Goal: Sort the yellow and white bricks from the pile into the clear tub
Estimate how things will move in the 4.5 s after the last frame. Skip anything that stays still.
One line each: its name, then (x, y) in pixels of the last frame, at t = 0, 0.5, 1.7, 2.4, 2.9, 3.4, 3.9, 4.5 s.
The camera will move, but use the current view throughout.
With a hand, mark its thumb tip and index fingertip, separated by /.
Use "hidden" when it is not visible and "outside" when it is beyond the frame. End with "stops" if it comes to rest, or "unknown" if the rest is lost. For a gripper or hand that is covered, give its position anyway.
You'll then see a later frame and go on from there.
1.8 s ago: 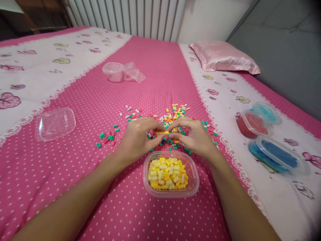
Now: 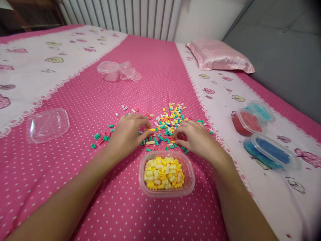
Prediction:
right hand: (174, 142)/(175, 141) (174, 139)/(167, 134) (170, 130)/(168, 134) (156, 177)/(161, 184) (158, 181)/(158, 188) (169, 178)/(164, 191) (174, 132)/(167, 134) (169, 132)/(167, 132)

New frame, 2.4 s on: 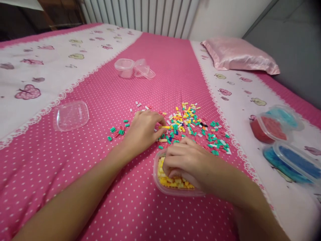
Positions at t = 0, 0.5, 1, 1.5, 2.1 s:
right hand: (169, 173)/(174, 180) (171, 177)/(172, 184) (182, 175)/(178, 187) (190, 130)/(183, 132) (181, 130)/(179, 130)

